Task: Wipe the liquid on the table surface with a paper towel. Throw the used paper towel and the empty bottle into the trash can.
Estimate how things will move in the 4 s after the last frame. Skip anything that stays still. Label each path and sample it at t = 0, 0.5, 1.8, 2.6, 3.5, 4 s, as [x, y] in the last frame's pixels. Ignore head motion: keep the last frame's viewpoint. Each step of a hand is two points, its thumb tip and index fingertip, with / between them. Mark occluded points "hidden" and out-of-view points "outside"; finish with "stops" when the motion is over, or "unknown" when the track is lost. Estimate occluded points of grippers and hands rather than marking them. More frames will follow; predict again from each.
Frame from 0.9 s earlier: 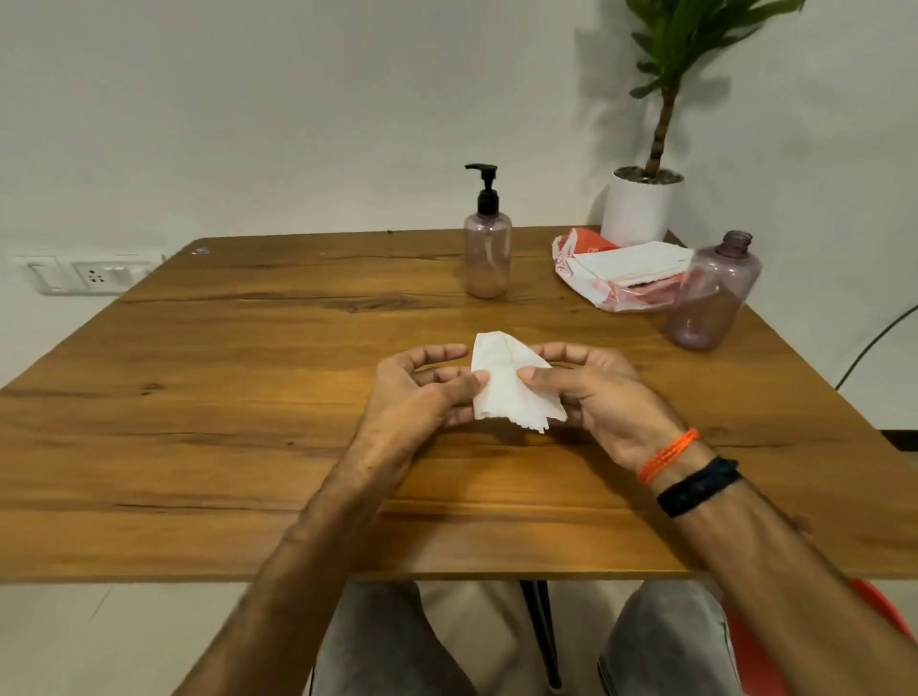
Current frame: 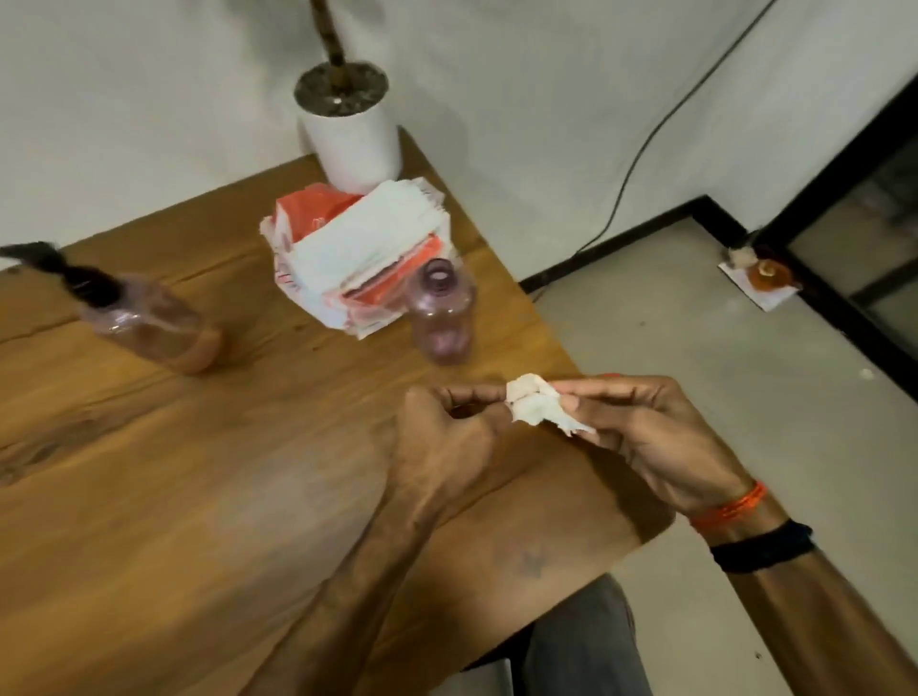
white paper towel: [539, 403] [658, 384] [613, 422] stops
empty purple bottle without cap: [442, 311] [442, 311] [442, 311] [431, 311] [688, 353] [646, 418]
left hand: [516, 403]/[516, 393] [705, 362]/[694, 352] [676, 348]/[640, 320] [433, 325]/[383, 288] [722, 356]/[703, 337] [660, 412]/[651, 402]
right hand: [566, 406]/[547, 383] [695, 376]/[697, 357] [689, 364]/[684, 337] [449, 348]/[467, 282] [710, 381]/[716, 341] [671, 433]/[664, 414]

